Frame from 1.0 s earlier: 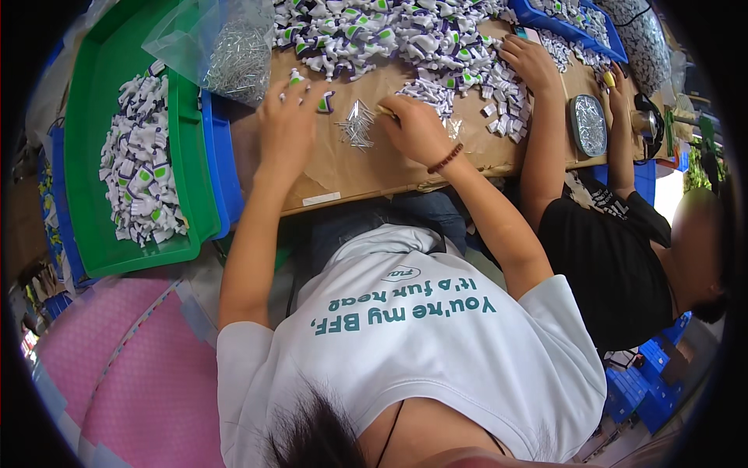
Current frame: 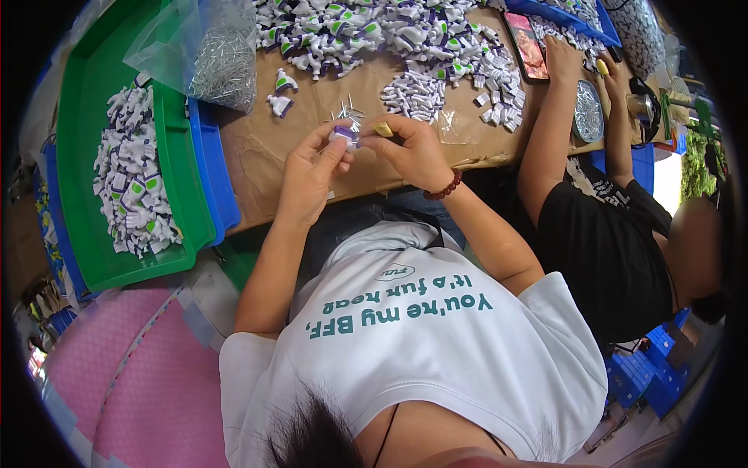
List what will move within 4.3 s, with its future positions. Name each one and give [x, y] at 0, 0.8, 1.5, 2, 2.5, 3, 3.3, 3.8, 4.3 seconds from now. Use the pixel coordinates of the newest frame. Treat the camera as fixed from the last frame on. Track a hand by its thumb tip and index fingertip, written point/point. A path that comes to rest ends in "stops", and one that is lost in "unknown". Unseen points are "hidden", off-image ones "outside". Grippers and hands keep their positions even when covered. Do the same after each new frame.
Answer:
white and purple toy figure torso: [344, 137] [335, 140] [365, 151] [365, 151] [362, 156] [362, 156] [364, 160] [359, 147] [358, 148]
small yellow hand tool: [383, 130] [428, 122] [425, 128] [414, 140] [409, 160] [479, 93] [482, 88] [425, 124] [418, 127]
small white toy limb: hidden hidden [383, 142] [380, 148] [380, 154] [380, 159] [386, 161] [380, 148] [379, 150]
left hand: [341, 141]/[349, 126] [336, 144]/[340, 127] [361, 151]/[367, 145] [357, 151]/[366, 146] [358, 153]/[366, 149] [362, 154]/[366, 146] [366, 156]/[369, 148] [354, 146]/[363, 139] [353, 148]/[360, 141]
right hand: [368, 143]/[364, 135] [425, 130]/[424, 122] [395, 142]/[389, 131] [389, 155]/[382, 145] [397, 167]/[385, 158] [477, 98]/[480, 89] [474, 97]/[482, 92] [389, 131]/[383, 122] [384, 139]/[381, 133]

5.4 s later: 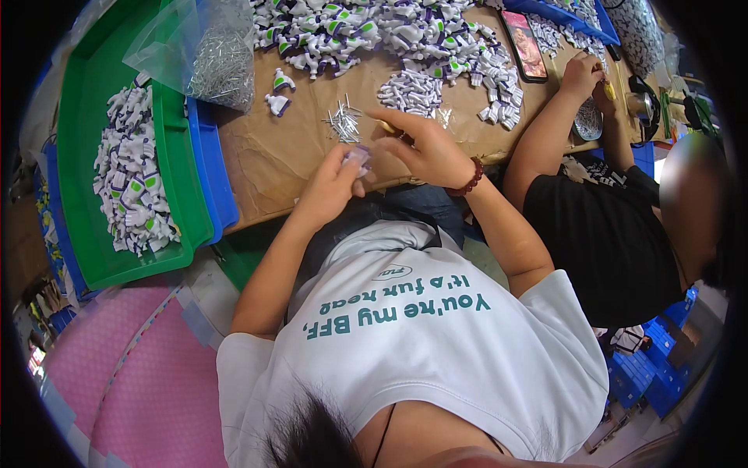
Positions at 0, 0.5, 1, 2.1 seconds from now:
white and purple toy figure torso: [356, 159] [353, 167] [340, 165] hidden
white and purple toy figure torso: [277, 104] [277, 104] [277, 104] [284, 120]
small yellow hand tool: [389, 128] [371, 181] [354, 174] [346, 90]
left hand: [356, 157]/[364, 159] [346, 151]/[366, 175] [335, 160]/[351, 166] [285, 119]/[279, 112]
right hand: [383, 146]/[370, 118] [372, 188]/[353, 148] [355, 185]/[341, 156] [357, 108]/[351, 102]

